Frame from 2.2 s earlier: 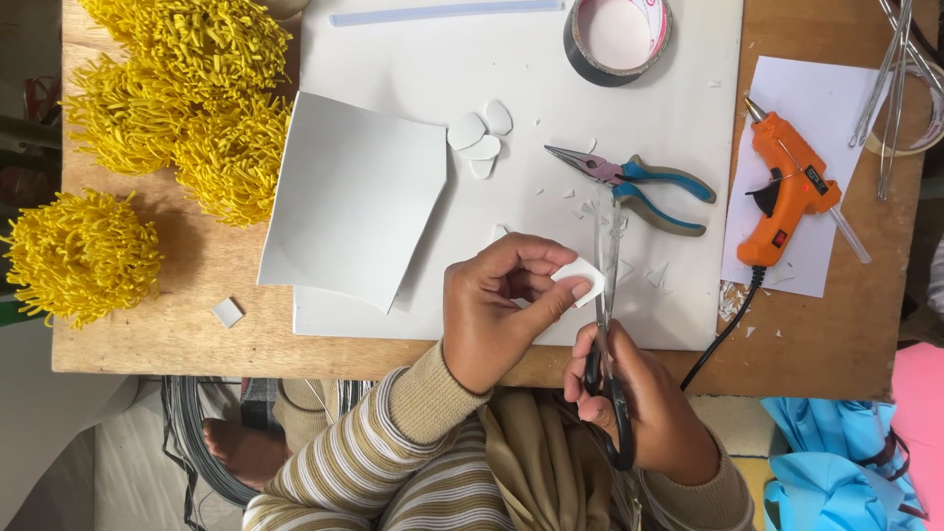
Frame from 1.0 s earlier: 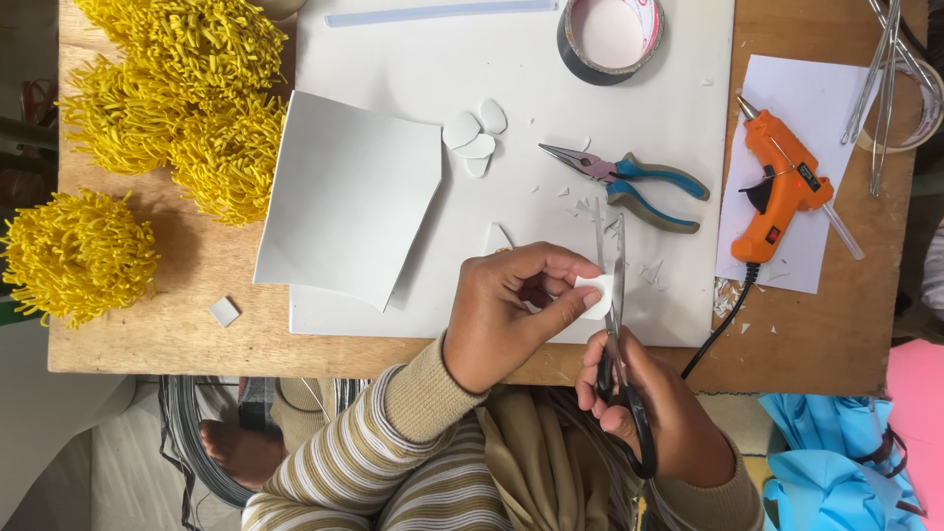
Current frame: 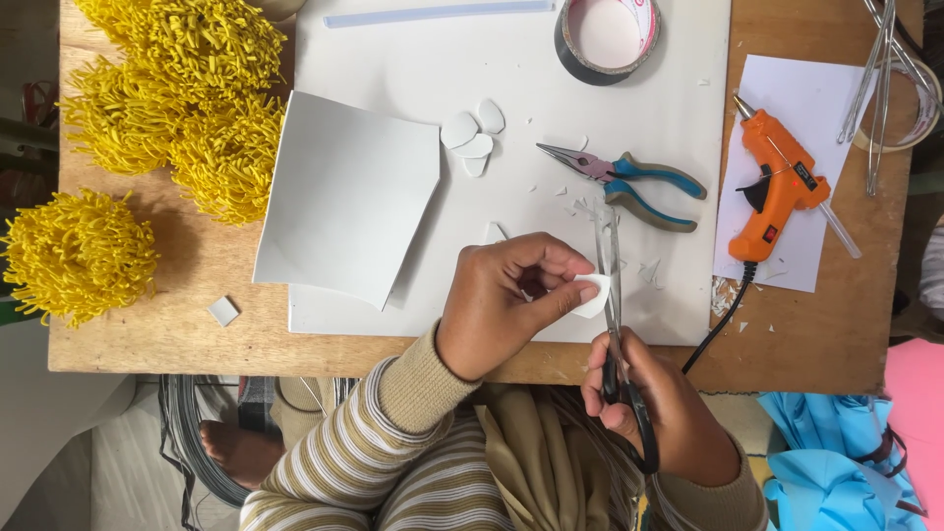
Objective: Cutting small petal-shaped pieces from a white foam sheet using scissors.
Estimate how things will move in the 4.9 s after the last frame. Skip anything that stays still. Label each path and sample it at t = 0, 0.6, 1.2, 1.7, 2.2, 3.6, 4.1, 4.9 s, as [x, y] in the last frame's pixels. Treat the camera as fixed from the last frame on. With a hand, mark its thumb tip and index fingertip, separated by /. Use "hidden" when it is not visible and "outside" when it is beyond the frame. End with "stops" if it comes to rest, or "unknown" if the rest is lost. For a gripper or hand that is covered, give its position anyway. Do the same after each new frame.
black-handled scissors: [615, 338] [614, 336] [627, 339] [615, 338] [620, 329] [621, 341] [620, 340] [634, 341]
white foam petal: [592, 295] [587, 296] [589, 273] [594, 285] [599, 275] [597, 301] [599, 300] [570, 249]
left hand: [595, 288]/[589, 275] [595, 289]/[591, 277] [573, 260]/[589, 252] [587, 278]/[586, 260] [594, 283]/[579, 262] [596, 295]/[597, 275] [597, 296]/[598, 276] [567, 247]/[570, 226]
right hand: [606, 413]/[594, 376] [600, 406]/[597, 375] [625, 415]/[600, 373] [602, 411]/[597, 376] [597, 398]/[603, 376] [605, 417]/[600, 378] [606, 418]/[602, 381] [632, 417]/[599, 369]

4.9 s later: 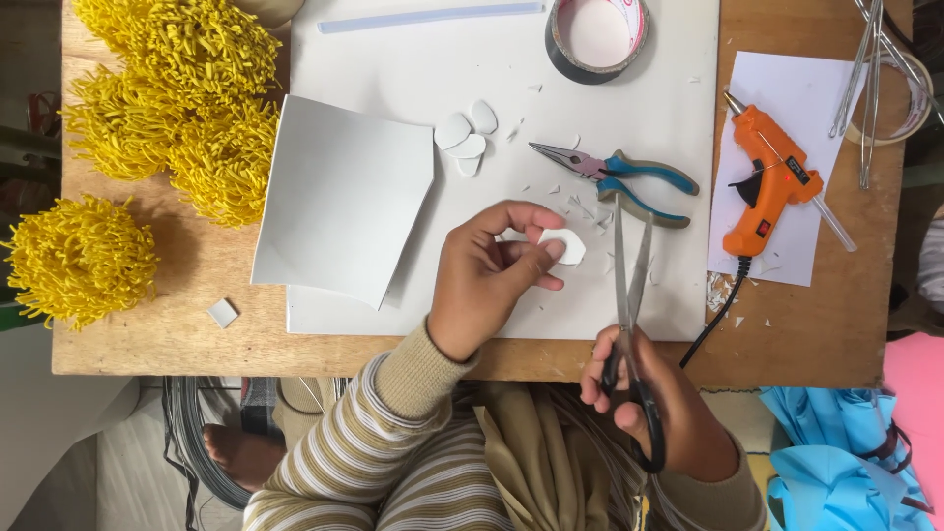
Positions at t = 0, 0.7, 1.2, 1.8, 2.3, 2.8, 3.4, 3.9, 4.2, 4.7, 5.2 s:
black-handled scissors: [627, 336] [669, 321] [652, 336] [596, 337] [597, 334] [610, 317] [588, 327] [566, 318] [583, 331] stops
white foam petal: [562, 246] [500, 155] stops
white foam petal: [488, 230] [488, 230] [492, 247] [555, 264] [571, 272] [589, 266] [561, 269] [530, 263] [542, 280] [559, 306] [558, 302]
left hand: [559, 244]/[561, 224] [482, 212]/[459, 199] [503, 261]/[492, 234] [566, 248]/[534, 233] [578, 275]/[564, 253] [580, 283]/[570, 247] [559, 277]/[549, 253] [534, 265]/[526, 249] [542, 275]/[545, 251] [565, 302]/[562, 283] [562, 300]/[563, 278]
right hand: [625, 411]/[594, 366] [659, 405]/[629, 355] [642, 435]/[601, 356] [591, 428]/[561, 365] [594, 422]/[567, 360] [600, 402]/[576, 352] [579, 401]/[568, 367] [555, 378]/[561, 365] [582, 413]/[556, 366] [588, 428]/[570, 381] [577, 415]/[578, 379]

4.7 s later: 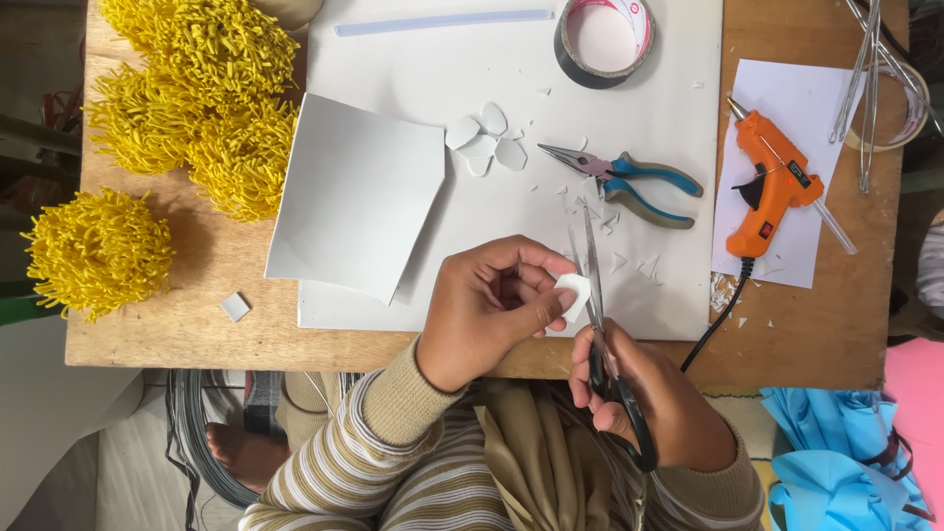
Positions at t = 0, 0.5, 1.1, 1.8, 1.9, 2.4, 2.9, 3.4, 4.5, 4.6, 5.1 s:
white foam petal: [572, 295] [570, 292] [565, 283] [581, 274] [578, 272] [574, 270] [583, 285] [583, 284] [576, 286] [584, 279] [583, 272]
left hand: [575, 295]/[572, 277] [571, 294]/[573, 272] [569, 280]/[578, 265] [586, 294]/[567, 235] [581, 287]/[562, 251] [577, 277]/[567, 255] [584, 285]/[580, 264] [587, 283]/[573, 260] [583, 285]/[583, 268] [590, 286]/[581, 243] [582, 275]/[569, 260]
right hand: [598, 417]/[578, 375] [586, 406]/[586, 374] [603, 413]/[581, 375] [596, 403]/[584, 366] [595, 407]/[585, 367] [590, 403]/[591, 373] stops

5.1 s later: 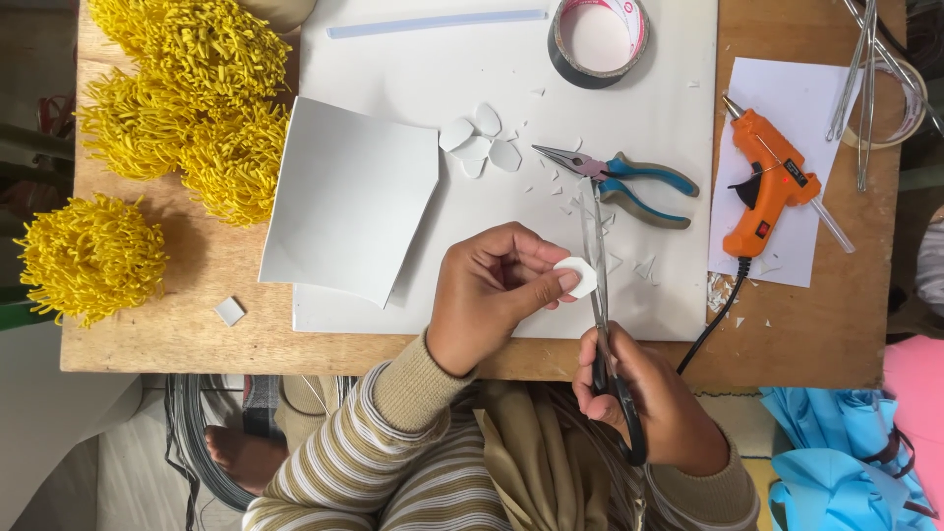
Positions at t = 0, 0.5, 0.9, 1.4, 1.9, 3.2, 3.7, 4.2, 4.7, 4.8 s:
black-handled scissors: [602, 324] [599, 325] [650, 311] [685, 300] [809, 185] [686, 64] stops
white foam petal: [577, 276] [574, 275] [475, 185] hidden hidden hidden [473, 162] stops
white foam sheet: [351, 199] [351, 199] [351, 199] [351, 199] [331, 190] [363, 185] stops
blue-handled needle-nose pliers: [611, 176] [611, 176] [611, 176] [611, 176] [611, 176] [648, 171] [797, 88] [607, 123] [592, 121] [591, 123]
white foam scraps: [609, 237] [609, 237] [609, 237] [609, 237] [609, 237] [609, 237] [635, 248] [660, 259] [643, 240] [660, 246]
left hand: [576, 278]/[563, 264] [575, 275]/[568, 265] [457, 188]/[480, 177] [507, 165]/[494, 135] [463, 132]/[463, 124] [569, 113]/[556, 45] [660, 288]/[674, 207] [645, 277]/[636, 199] [652, 328]/[600, 227] [687, 333]/[647, 222]
right hand: [590, 403]/[584, 371] [581, 394]/[592, 377] [624, 363]/[627, 355] [653, 357]/[653, 348] [755, 246]/[789, 193] [659, 218]/[671, 153] [785, 141]/[814, 68] [620, 166]/[621, 96] [606, 156]/[611, 101] [600, 150]/[609, 101]

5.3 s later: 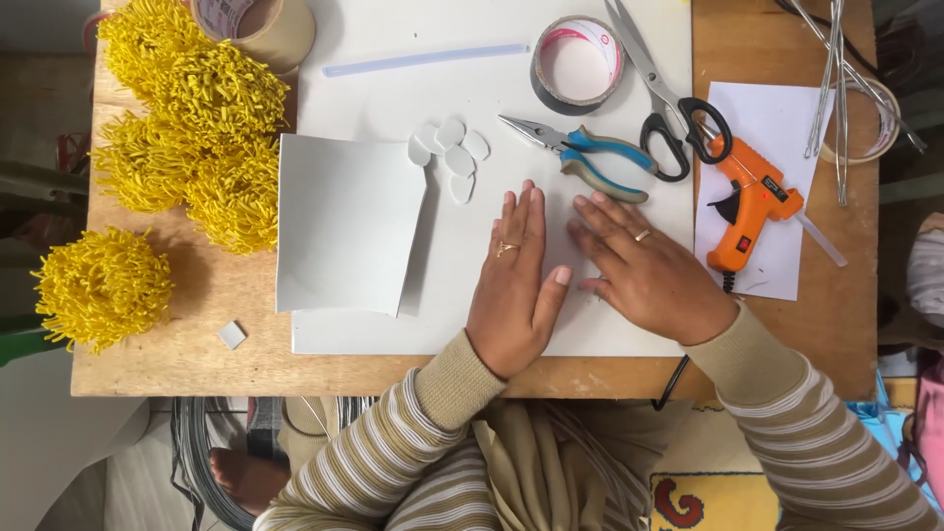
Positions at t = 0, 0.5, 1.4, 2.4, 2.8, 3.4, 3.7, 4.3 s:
white foam sheet: [348, 224] [348, 224] [348, 224] [348, 224] [348, 224] [373, 256] [395, 277] [395, 277]
small white foam square: [232, 335] [232, 335] [232, 335] [232, 335] [232, 335] [232, 335] [232, 335] [285, 329]
white foam scraps: [645, 263] [657, 261] [675, 295] [666, 303] [660, 308] stops
left hand: [565, 270]/[538, 194] [662, 340]/[620, 246] [664, 315]/[649, 242] [712, 389]/[709, 291] [373, 232]/[375, 229] [335, 307]/[355, 280] [345, 331]/[343, 302] [293, 335]/[286, 323]
right hand: [579, 279]/[571, 227] [749, 274]/[730, 236] [725, 309]/[697, 291] [717, 278]/[703, 277] [663, 322]/[652, 306] [755, 191]/[745, 170] [747, 246]/[743, 223] [699, 311]/[701, 302]

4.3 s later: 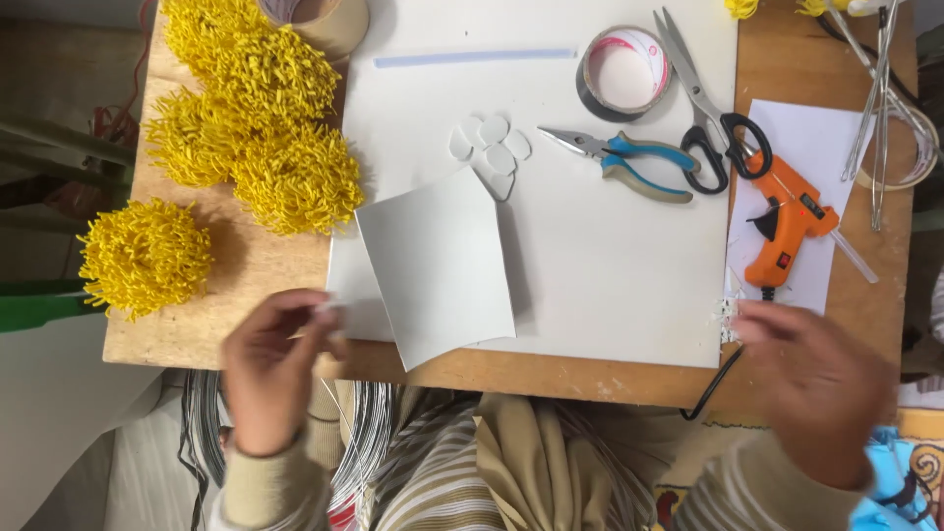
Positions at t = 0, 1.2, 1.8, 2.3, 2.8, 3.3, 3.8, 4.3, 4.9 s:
black-handled scissors: [702, 106] [702, 106] [709, 100] [728, 93] [883, 297] [589, 404] [567, 374] [562, 357] [565, 348]
white foam sheet: [440, 267] [440, 267] [440, 267] [440, 267] [458, 259] [456, 156] [508, 211] [490, 206] [483, 191]
small white foam square: [327, 307] [790, 335] stops
left hand: [336, 312]/[329, 300] [337, 266]/[345, 274] [341, 273]/[356, 267] [384, 282]/[340, 269] [429, 304]/[436, 262] [470, 236]/[397, 174] [505, 282]/[476, 221] [502, 298]/[434, 317] [504, 295]/[449, 226]
right hand: [743, 318]/[746, 309] [821, 286]/[814, 273] [748, 153]/[734, 131] [734, 151]/[756, 109] [877, 316]/[875, 270] [607, 504]/[554, 408] [554, 473]/[545, 381] [565, 448]/[536, 365] [541, 449]/[544, 366]

